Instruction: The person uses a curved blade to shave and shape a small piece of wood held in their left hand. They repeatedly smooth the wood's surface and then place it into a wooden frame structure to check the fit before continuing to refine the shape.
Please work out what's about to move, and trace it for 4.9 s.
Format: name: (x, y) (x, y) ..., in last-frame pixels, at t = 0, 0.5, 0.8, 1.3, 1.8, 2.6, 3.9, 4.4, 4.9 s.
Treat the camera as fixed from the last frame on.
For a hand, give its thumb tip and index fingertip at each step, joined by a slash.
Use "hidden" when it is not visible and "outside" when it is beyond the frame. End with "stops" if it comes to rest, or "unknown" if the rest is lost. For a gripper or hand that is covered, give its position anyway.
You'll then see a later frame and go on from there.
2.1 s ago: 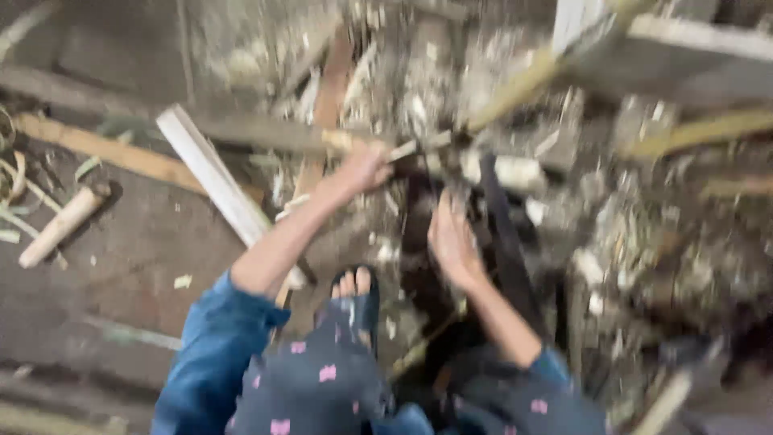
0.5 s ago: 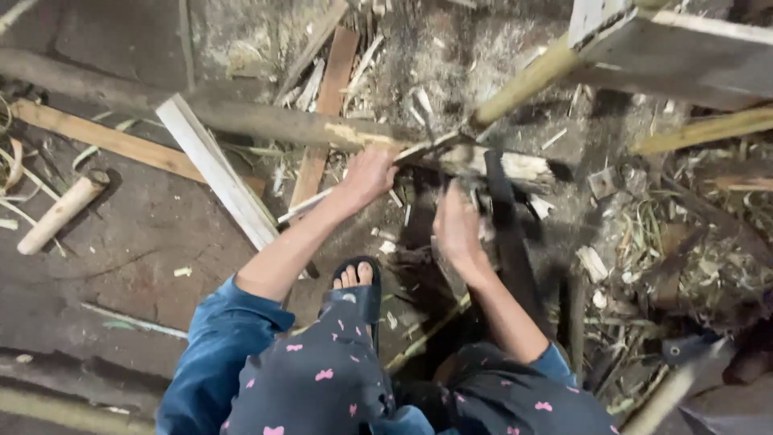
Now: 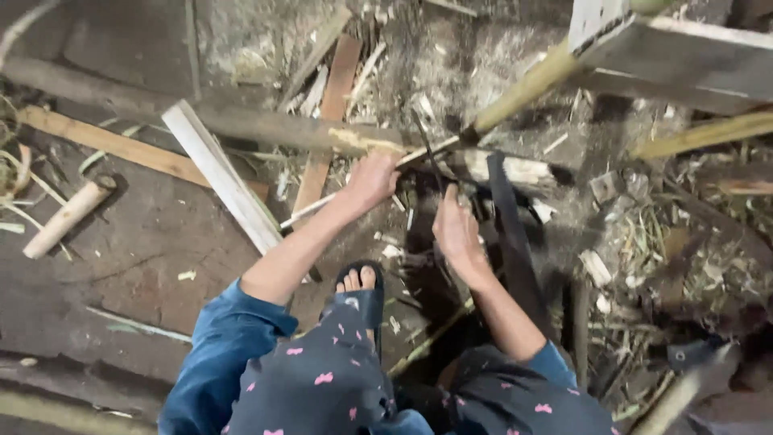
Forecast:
notched pale wooden board: (370, 181) (369, 183) (367, 180) (364, 179) (392, 195) (426, 208) (425, 201) (427, 195) (422, 214)
dark curved hooked blade: (437, 175) (436, 176) (447, 178) (444, 174) (514, 184) (513, 205) (509, 199) (490, 198) (483, 210)
left hand: (396, 170)/(398, 162) (401, 174)/(399, 171) (393, 169)/(392, 170) (399, 172)/(398, 172) (381, 136)/(423, 170) (447, 203)/(455, 197) (439, 197)/(441, 192) (436, 197)/(439, 201) (432, 202)/(427, 198)
right hand: (441, 209)/(450, 190) (441, 209)/(448, 191) (443, 207)/(452, 187) (444, 200)/(449, 187) (524, 205)/(482, 195) (535, 242)/(484, 221) (524, 239)/(483, 211) (502, 233)/(480, 188) (501, 242)/(477, 192)

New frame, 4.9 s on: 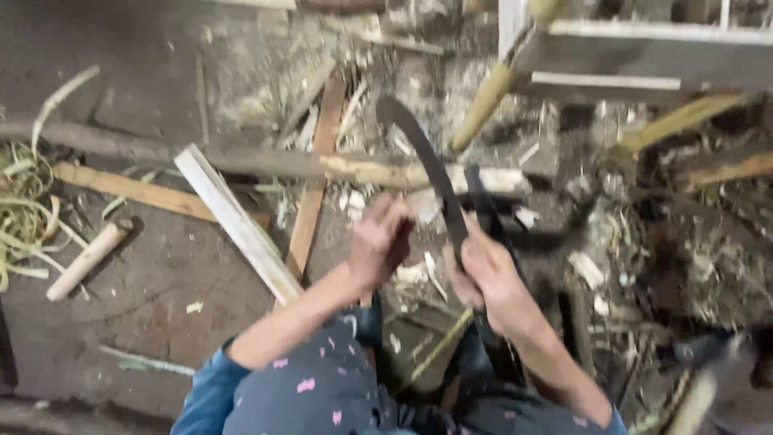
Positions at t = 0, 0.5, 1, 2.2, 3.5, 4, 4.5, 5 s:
notched pale wooden board: (405, 224) (400, 224) (400, 213) (383, 242) (401, 233) (402, 238) (404, 241) (413, 238)
dark curved hooked blade: (451, 211) (436, 212) (444, 203) (525, 195) (486, 222) (496, 228) (497, 234) (491, 229)
left hand: (413, 211)/(407, 208) (410, 204)/(404, 211) (410, 200)/(412, 200) (367, 177)/(430, 204) (410, 255)/(425, 221) (404, 264)/(432, 225) (407, 265)/(436, 223) (423, 259)/(450, 216)
right hand: (467, 238)/(446, 196) (448, 222)/(428, 191) (462, 207)/(424, 193) (550, 206)/(492, 229) (505, 246)/(454, 258) (515, 255)/(460, 264) (512, 262)/(459, 268) (511, 261)/(457, 269)

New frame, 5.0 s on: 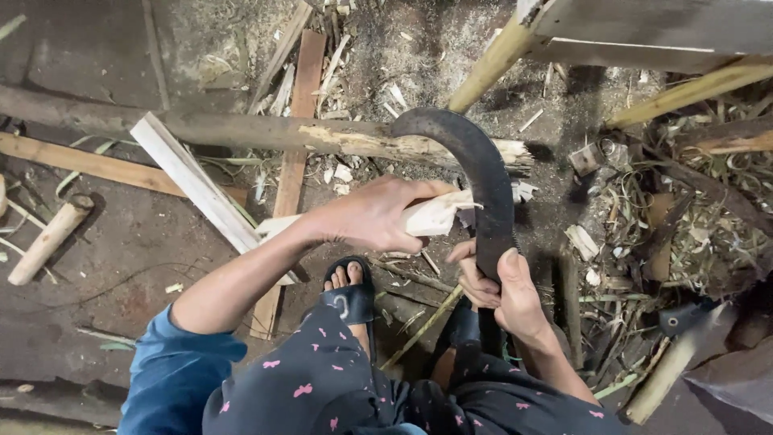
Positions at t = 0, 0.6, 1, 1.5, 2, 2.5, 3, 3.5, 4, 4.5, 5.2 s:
notched pale wooden board: (408, 221) (408, 210) (399, 218) (404, 217) (402, 215) (417, 220) (423, 204) (429, 206) (430, 220) (389, 229) (377, 122)
dark curved hooked blade: (494, 211) (504, 214) (503, 212) (500, 208) (506, 214) (487, 213) (495, 209) (477, 209) (475, 206) (528, 200) (459, 165)
left hand: (419, 245)/(448, 196) (414, 243)/(448, 200) (398, 245)/(436, 202) (406, 248)/(444, 201) (405, 247)/(443, 203) (428, 245)/(463, 204) (421, 230)/(453, 193) (431, 226)/(463, 194) (436, 238)/(455, 216) (415, 217)/(462, 214) outside
right hand: (514, 247)/(455, 254) (524, 251)/(461, 252) (525, 247)/(462, 251) (516, 245)/(456, 251) (525, 250)/(463, 253) (507, 249)/(451, 255) (504, 268)/(468, 260) (484, 273)/(465, 266) (484, 270)/(464, 265) (519, 260)/(529, 205) (447, 209)/(466, 177)

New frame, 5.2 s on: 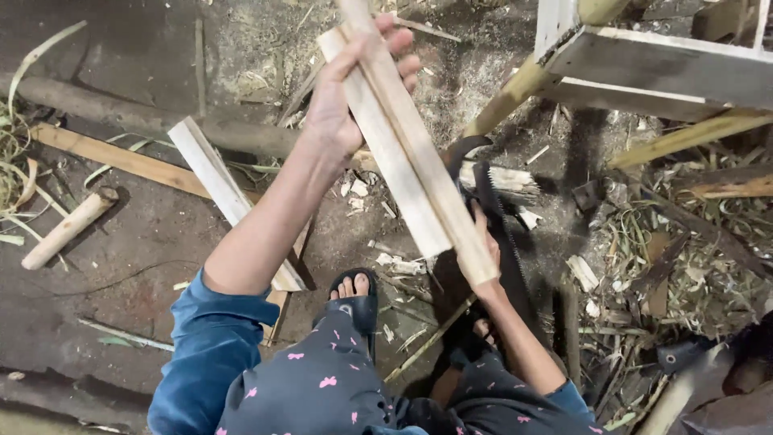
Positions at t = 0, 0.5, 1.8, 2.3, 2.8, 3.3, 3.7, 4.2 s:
notched pale wooden board: (405, 145) (399, 135) outside outside outside outside outside outside
dark curved hooked blade: (465, 193) (454, 167) (465, 235) stops
left hand: (369, 32)/(393, 11) (347, 26)/(367, 7) outside outside outside outside outside outside
right hand: (454, 233)/(473, 205) (461, 236)/(462, 223) outside outside outside outside outside outside

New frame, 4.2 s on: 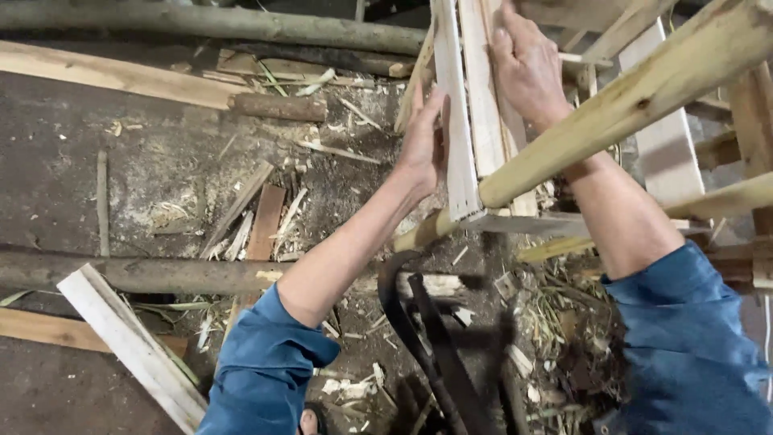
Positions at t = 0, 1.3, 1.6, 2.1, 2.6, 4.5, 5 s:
notched pale wooden board: (488, 97) (547, 74) (547, 74) (551, 72) (547, 134) (558, 119) (554, 173)
left hand: (439, 86)/(425, 75) (464, 206)/(453, 205) (500, 204)/(505, 154) (554, 110)/(477, 39) (528, 99)/(479, 35) unknown
right hand: (501, 27)/outside (621, 125)/(623, 95) (527, 209)/(544, 153) (518, 209)/(555, 180) (504, 210)/(535, 181) (520, 213)/(538, 182) (522, 211)/(540, 188)

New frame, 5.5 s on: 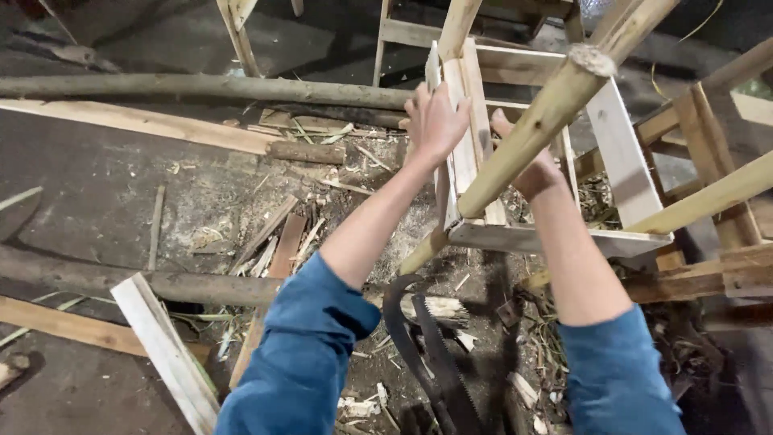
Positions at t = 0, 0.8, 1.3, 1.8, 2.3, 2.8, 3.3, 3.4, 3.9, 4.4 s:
notched pale wooden board: (471, 127) (472, 134) (466, 141) (463, 146) (459, 134) (459, 114) (467, 99) (467, 99) (467, 99) (476, 83)
left hand: (466, 96)/(447, 95) (451, 88)/(437, 66) (438, 93)/(434, 72) (457, 92)/(422, 73) (457, 110)/(417, 68) (463, 98)/(423, 62) (438, 146)/(436, 139) (435, 171)/(433, 168) (466, 191)/(439, 171) (466, 186)/(458, 146)
right hand: (500, 114)/(495, 107) (465, 58)/(460, 64) (462, 70)/(456, 71) (461, 66)/(459, 67) (491, 42)/(482, 39) (472, 104)/(481, 81) (489, 130)/(488, 102) (526, 115)/(530, 93) (552, 143)/(549, 127) (499, 161)/(497, 140)

